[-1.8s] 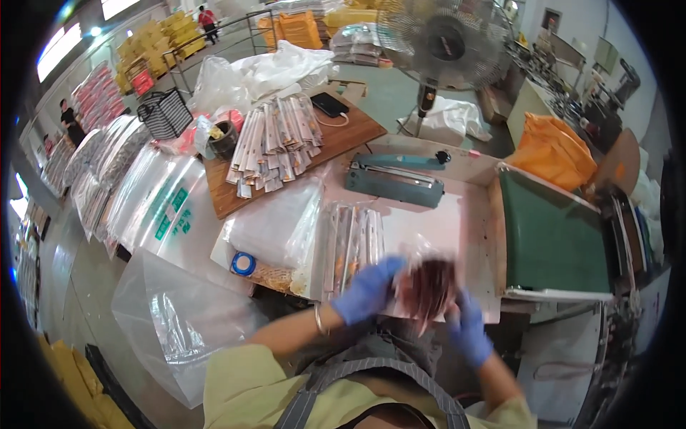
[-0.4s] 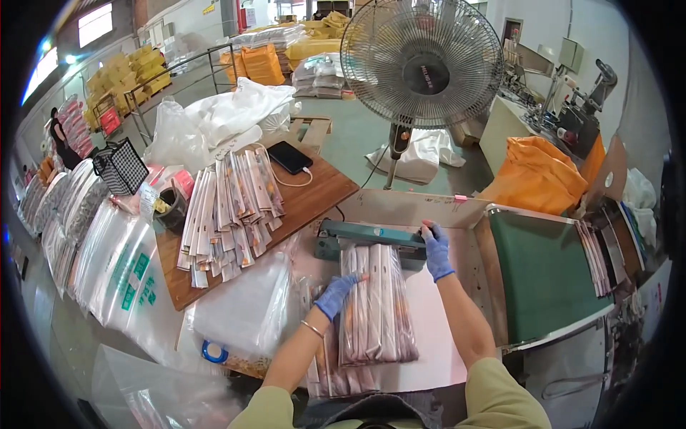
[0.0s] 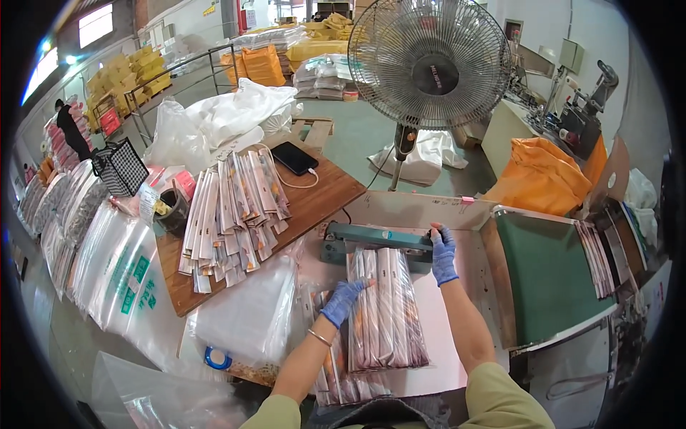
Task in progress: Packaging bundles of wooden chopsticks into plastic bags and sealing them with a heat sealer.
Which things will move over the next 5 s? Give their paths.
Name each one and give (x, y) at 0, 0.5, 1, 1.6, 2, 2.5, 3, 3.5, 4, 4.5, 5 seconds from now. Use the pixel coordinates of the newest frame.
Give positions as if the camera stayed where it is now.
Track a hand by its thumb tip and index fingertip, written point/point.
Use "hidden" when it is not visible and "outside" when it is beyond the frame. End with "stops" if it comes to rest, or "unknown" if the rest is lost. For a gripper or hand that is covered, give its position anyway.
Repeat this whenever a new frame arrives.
bagged bundle of chopsticks: (384, 308) (351, 351) (113, 363) (200, 423) hidden hidden hidden hidden hidden hidden hidden
bagged bundle of chopsticks: (337, 359) (331, 396) outside outside hidden hidden hidden hidden hidden hidden hidden
large clear plastic sack: (161, 399) (161, 399) outside (208, 407) (194, 385) (181, 412) (162, 397) stops
small clear plastic bag: hidden hidden hidden hidden hidden hidden (236, 322) (287, 317) (294, 317) (281, 322) (281, 322)
bundle of wrapped chopsticks: (595, 258) (595, 258) (595, 258) (595, 258) (595, 258) (595, 258) (595, 258) (595, 258) (595, 258) (595, 258) (560, 267)
left hand: (371, 281)/(362, 285) (346, 366)/(307, 343) (108, 401)/(96, 381) outside/(127, 406) (115, 381)/(112, 371) (68, 344)/(65, 338) (232, 324)/(231, 318) (290, 328)/(287, 331) (271, 324)/(258, 297) (346, 383)/(353, 369) (428, 301)/(425, 279)
right hand: (433, 229)/(431, 225) (366, 376)/(370, 354) outside/(171, 379) (227, 428)/(205, 408) (221, 414)/(216, 400) outside (341, 374)/(340, 370) (334, 340)/(338, 346) (331, 345)/(336, 336) (443, 298)/(438, 287) (560, 258)/(568, 248)

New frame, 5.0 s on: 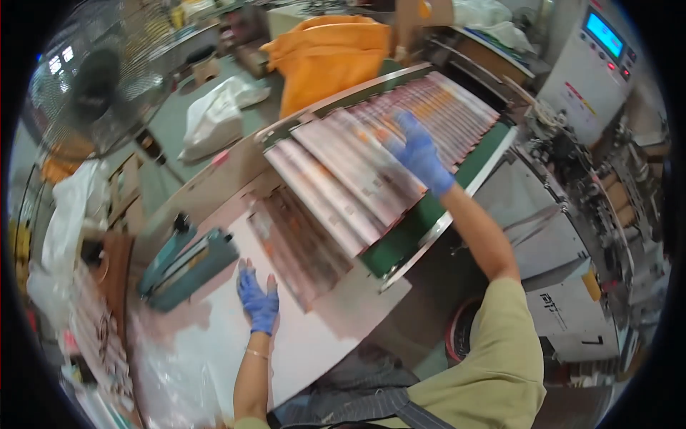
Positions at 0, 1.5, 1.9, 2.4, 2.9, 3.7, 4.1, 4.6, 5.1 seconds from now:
small clear plastic bag: (180, 386) (180, 386) (180, 386) (180, 386) (180, 386) (221, 382) (288, 414) (256, 382) outside
bundle of wrapped chopsticks: (375, 161) (280, 258) (278, 295) (225, 365) outside outside outside (256, 417) outside
left hand: (272, 279)/(251, 262) (249, 229)/(245, 233) (269, 267)/(251, 259) (267, 395)/(199, 298) (262, 396)/(267, 380) (277, 419)/(264, 415) outside/(260, 413) (218, 366)/(196, 315) (180, 422)/(169, 417)
right hand: (385, 137)/(390, 118) (267, 216)/(285, 199) (276, 253)/(271, 257) (278, 386)/(248, 267) (245, 392)/(245, 393) (262, 380)/(261, 373) (336, 402)/(321, 381) (223, 333)/(216, 336) (290, 378)/(286, 379)

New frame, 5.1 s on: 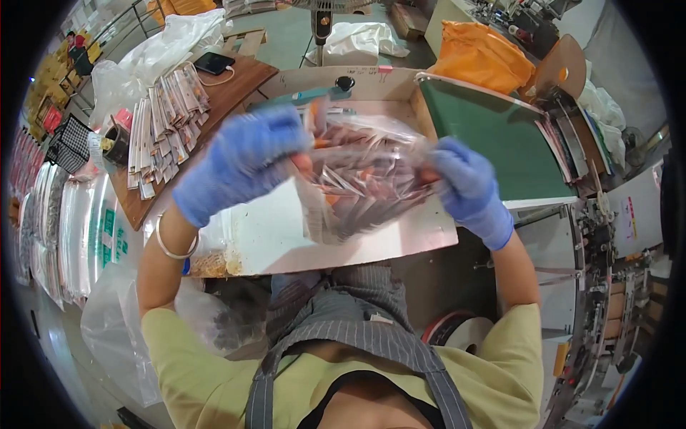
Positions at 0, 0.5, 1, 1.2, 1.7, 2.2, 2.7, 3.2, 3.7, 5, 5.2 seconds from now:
teal heat sealer: (311, 105) (311, 105) (283, 114) (301, 121) (305, 121) (296, 118) stops
small clear plastic bag: (362, 177) (304, 178) (328, 162) (301, 171) (290, 172) (265, 200) (274, 179) stops
bundle of wrapped chopsticks: (362, 184) (303, 182) (328, 166) (302, 173) (292, 176) (266, 202) (274, 175) stops
small clear plastic bag: hidden hidden hidden hidden (194, 201) (208, 202) (220, 196) (216, 201) stops
left hand: (306, 159)/(301, 149) (314, 169)/(303, 155) (320, 137)/(318, 131) (293, 150)/(293, 152) (197, 218)/(196, 217) (241, 208)/(235, 207) (226, 209)/(207, 183) (290, 251)/(291, 241) (307, 221)/(306, 199) (340, 155)/(332, 138) (340, 155)/(332, 139)
right hand: (437, 166)/(442, 159) (329, 175)/(328, 155) (314, 62)/(318, 57) (348, 95)/(347, 95) (351, 91)/(349, 91) (251, 214)/(250, 202) (263, 217)/(263, 204) (324, 135)/(339, 129) (375, 236)/(382, 223) (380, 234)/(388, 222) (381, 234)/(389, 223)

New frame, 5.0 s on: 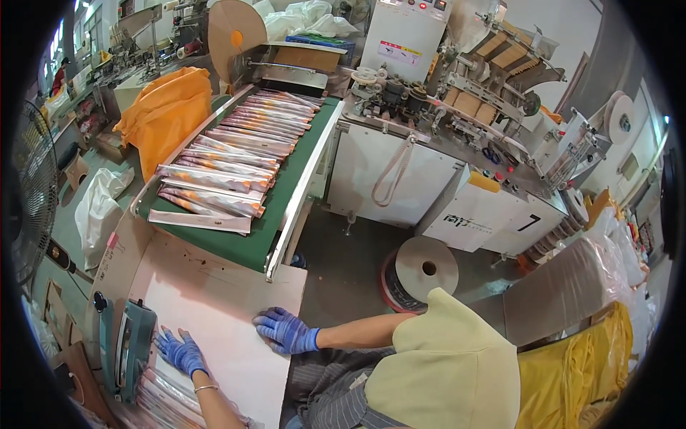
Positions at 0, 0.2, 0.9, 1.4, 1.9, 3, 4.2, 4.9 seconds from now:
bundle of wrapped chopsticks: (236, 156) (236, 156) (236, 156) (240, 205) (198, 243) (210, 357) (221, 388) outside
left hand: (180, 331)/(161, 328) (180, 332)/(162, 328) (187, 339)/(169, 334) (220, 316)/(199, 304) (171, 294)/(170, 290) (200, 344)/(165, 355) (209, 370)/(192, 365) (232, 413)/(213, 381)
right hand: (271, 340)/(262, 328) (273, 340)/(264, 328) (249, 178)/(242, 151) (293, 105)/(301, 98) (210, 201)/(212, 183) (197, 328)/(202, 301) (200, 363)/(198, 361) (210, 416)/(175, 398)

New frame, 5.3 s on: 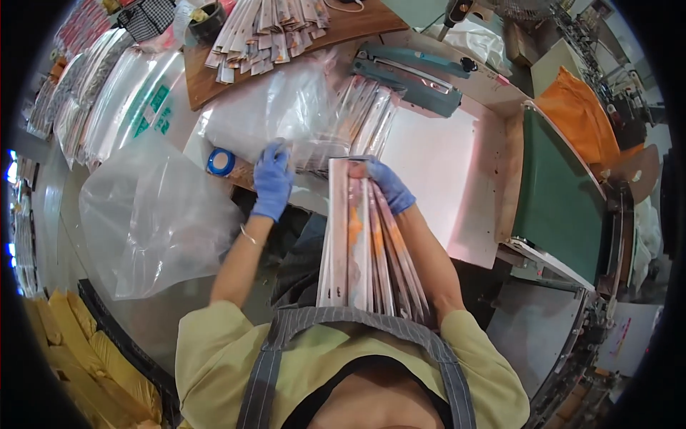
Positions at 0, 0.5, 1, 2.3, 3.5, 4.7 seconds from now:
large clear plastic sack: (155, 214) (155, 214) (155, 214) (155, 214) (155, 214) (169, 243)
small clear plastic bag: (359, 120) (359, 120) (359, 120) (359, 120) (359, 120) (85, 191)
bundle of wrapped chopsticks: (359, 120) (359, 120) (359, 120) (359, 120) (359, 120) (85, 191)
small clear plastic bag: (295, 118) (358, 136) (395, 211) (473, 164) (384, 137) (87, 151)
bundle of wrapped chopsticks: (364, 241) (372, 251) (387, 241) (480, 170) (386, 134) (73, 169)
left hand: (290, 160)/(289, 143) (336, 210)/(342, 198) (367, 251)/(373, 243) (464, 109)/(455, 98) (387, 98)/(386, 104) (79, 192)/(88, 172)
right hand: (357, 170)/(345, 172) (379, 193)/(370, 180) (392, 252)/(396, 237) (542, 179)/(554, 173) (463, 80)/(463, 76) (100, 195)/(100, 135)

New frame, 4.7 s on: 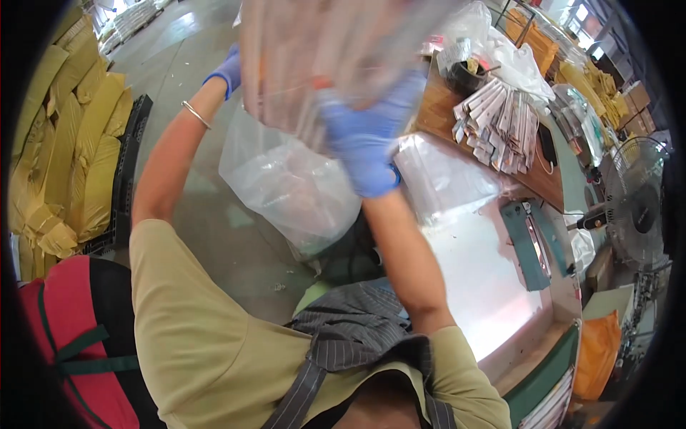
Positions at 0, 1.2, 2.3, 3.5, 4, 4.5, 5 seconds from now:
large clear plastic sack: (289, 182) (367, 187) stops
small clear plastic bag: hidden (425, 167) (458, 187) (447, 191) stops
bundle of wrapped chopsticks: (552, 405) (552, 405) (552, 405) (526, 379) (528, 378) (522, 333) (529, 316)
left hand: (278, 58)/(298, 55) (447, 183)/(439, 177) (455, 216)/(476, 207) (498, 335)/(510, 331) (501, 309)/(511, 303) (536, 318)/(529, 295) (519, 315)/(526, 296)
right hand: (335, 101)/(393, 69) (445, 275)/(449, 269) (508, 221)/(524, 219) outside (541, 423)/(538, 426) (542, 334)/(541, 341) (523, 315)/(523, 306)

